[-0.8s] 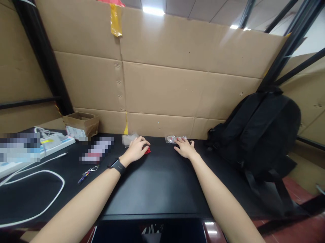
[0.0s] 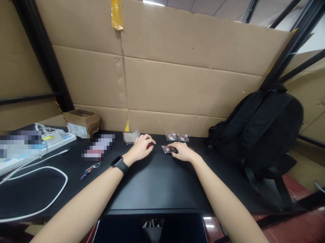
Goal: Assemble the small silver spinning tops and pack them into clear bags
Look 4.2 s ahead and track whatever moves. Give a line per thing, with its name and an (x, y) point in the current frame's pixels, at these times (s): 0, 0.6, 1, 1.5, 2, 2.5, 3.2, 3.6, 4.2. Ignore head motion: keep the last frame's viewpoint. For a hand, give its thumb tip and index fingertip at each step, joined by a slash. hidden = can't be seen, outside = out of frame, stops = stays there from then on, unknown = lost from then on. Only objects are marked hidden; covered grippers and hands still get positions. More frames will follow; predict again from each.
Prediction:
small clear plastic bag: (167, 149) (166, 146) (164, 149) (165, 150) (165, 158) (162, 160) (166, 157) (169, 153) (175, 150)
silver spinning top disc: (169, 148) (167, 147) (164, 150) (164, 149) (165, 158) (163, 161) (170, 156) (174, 153) (170, 153)
left hand: (153, 146)/(155, 145) (161, 148)/(162, 144) (159, 147)/(160, 144) (160, 148)/(162, 146) (163, 152)/(167, 146) (163, 153)/(168, 149) (156, 152)/(157, 159) (160, 161)/(167, 161) (163, 166)/(173, 163)
right hand: (173, 154)/(167, 146) (169, 143)/(168, 147) (166, 145)/(166, 149) (167, 146)/(166, 148) (166, 149)/(167, 154) (165, 151)/(167, 156) (174, 147)/(174, 150) (174, 146)/(175, 147) (181, 143)/(175, 139)

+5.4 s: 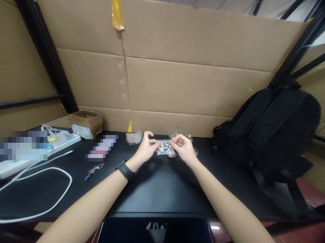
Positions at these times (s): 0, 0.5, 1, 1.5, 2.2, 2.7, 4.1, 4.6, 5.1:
small clear plastic bag: (165, 148) (164, 146) (164, 146) (166, 143) (165, 153) (170, 146) (137, 137) (137, 137) hidden
left hand: (163, 142)/(155, 136) (161, 142)/(163, 141) (166, 147)/(166, 140) (165, 154)/(166, 137) (162, 162)/(162, 129) (169, 165)/(172, 151) (134, 137)/(137, 141) (135, 134)/(138, 134) (152, 141)/(157, 140)
right hand: (170, 143)/(176, 143) (169, 143)/(167, 140) (169, 146)/(167, 141) (171, 152)/(168, 134) (172, 153)/(175, 128) (172, 147)/(173, 137) (176, 140)/(177, 133) (170, 157)/(168, 147) (172, 155)/(170, 145)

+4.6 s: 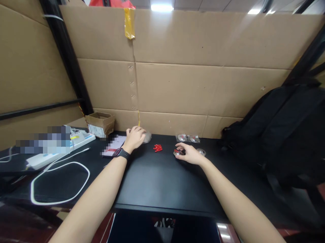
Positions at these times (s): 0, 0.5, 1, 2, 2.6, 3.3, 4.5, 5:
silver spinning top disc: (178, 153) (179, 150) (177, 145) (200, 147) (201, 152) hidden (202, 151) (202, 151)
silver spinning top disc: (180, 155) (180, 155) (180, 155) (180, 155) (180, 155) (182, 154) (175, 149) (180, 144)
small red plastic peg: hidden hidden (174, 146) (157, 145) hidden hidden hidden hidden
small red plastic peg: hidden hidden hidden (184, 158) (184, 158) hidden (174, 151) (161, 141)
left hand: (143, 134)/(146, 134) (160, 141)/(164, 140) (175, 147)/(174, 145) (158, 144)/(157, 146) (161, 143)/(162, 144) (164, 146)/(165, 148) (170, 150)/(170, 151) (159, 141)/(159, 144)
right hand: (177, 157)/(176, 147) (179, 155)/(177, 145) (176, 148)/(178, 140) (200, 151)/(198, 145) (201, 155)/(197, 148) (180, 161)/(179, 154) (170, 157)/(169, 144) (176, 151)/(175, 138)

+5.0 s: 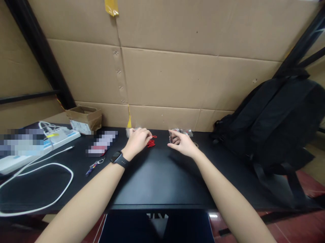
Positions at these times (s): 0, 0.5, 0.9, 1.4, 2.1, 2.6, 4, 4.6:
silver spinning top disc: (173, 139) (193, 145) (193, 145) (194, 146) (196, 146) (196, 146) hidden hidden
small clear plastic bag: (175, 132) (175, 132) (175, 132) (175, 132) (175, 132) (174, 138) (170, 148) (172, 148)
silver spinning top disc: (175, 132) (175, 132) (175, 132) (175, 132) (175, 132) (176, 138) hidden (174, 147)
left hand: (152, 136)/(151, 139) (150, 139)/(148, 142) (149, 138)/(148, 141) (156, 150)/(154, 148) (157, 143)/(157, 143) (159, 145)/(161, 146) (167, 147)/(167, 146) (166, 152)/(163, 153)
right hand: (169, 146)/(168, 132) (195, 149)/(195, 143) (193, 150)/(192, 144) (173, 142)/(173, 134) (170, 142)/(171, 137) (177, 143)/(174, 135) (170, 147)/(169, 150) (177, 142)/(176, 145)

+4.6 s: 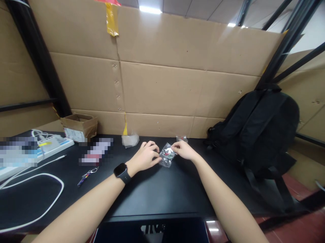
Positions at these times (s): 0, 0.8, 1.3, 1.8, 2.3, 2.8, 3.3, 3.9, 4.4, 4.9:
small clear plastic bag: (167, 155) (172, 150) (164, 138) (159, 144) (163, 144) (162, 142) (162, 142) (160, 141) (161, 144) (168, 144)
left hand: (161, 159)/(158, 160) (163, 168)/(168, 161) (168, 155)/(169, 140) (156, 143)/(156, 141) (159, 149)/(160, 140) (157, 146)/(149, 127) (158, 146)/(160, 140) (158, 150)/(158, 135) (156, 156)/(159, 135) (165, 161)/(167, 145)
right hand: (172, 149)/(171, 152) (176, 140)/(174, 138) (175, 137)/(177, 134) (167, 144)/(166, 141) (163, 148)/(161, 141) (165, 146)/(170, 127) (166, 145)/(173, 131) (163, 151)/(162, 136) (165, 148)/(171, 128) (168, 144)/(172, 136)

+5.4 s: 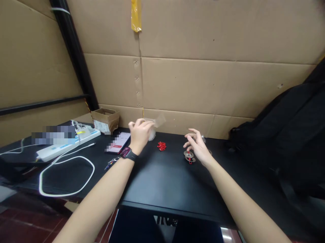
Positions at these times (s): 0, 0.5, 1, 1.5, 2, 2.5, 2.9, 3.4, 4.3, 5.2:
small clear plastic bag: (157, 122) (149, 134) (149, 134) hidden hidden hidden hidden hidden hidden hidden
silver spinning top disc: (189, 155) (189, 155) (188, 155) (190, 155) (183, 144) (194, 140) (207, 150) (207, 153) stops
silver spinning top disc: (191, 159) (191, 159) (191, 159) (191, 159) (191, 159) (191, 159) (191, 159) (191, 159) (185, 158) (180, 144)
small red plastic peg: hidden (187, 150) (188, 150) (190, 151) (178, 143) (165, 138) (164, 145) hidden hidden hidden
left hand: (152, 126)/(156, 125) (149, 138)/(150, 136) (149, 140)/(151, 138) (165, 141)/(167, 140) (177, 146)/(177, 146) (162, 137)/(163, 138) (163, 145)/(162, 146) (177, 150)/(182, 149) (183, 159)/(180, 160) (178, 144)/(182, 144)
right hand: (188, 137)/(189, 130) (188, 137)/(189, 130) (191, 157)/(184, 149) (192, 159)/(184, 150) (179, 148)/(179, 135) (190, 143)/(191, 134) (206, 153)/(204, 146) (201, 151)/(199, 143) (190, 148)/(188, 145) (178, 151)/(178, 140)

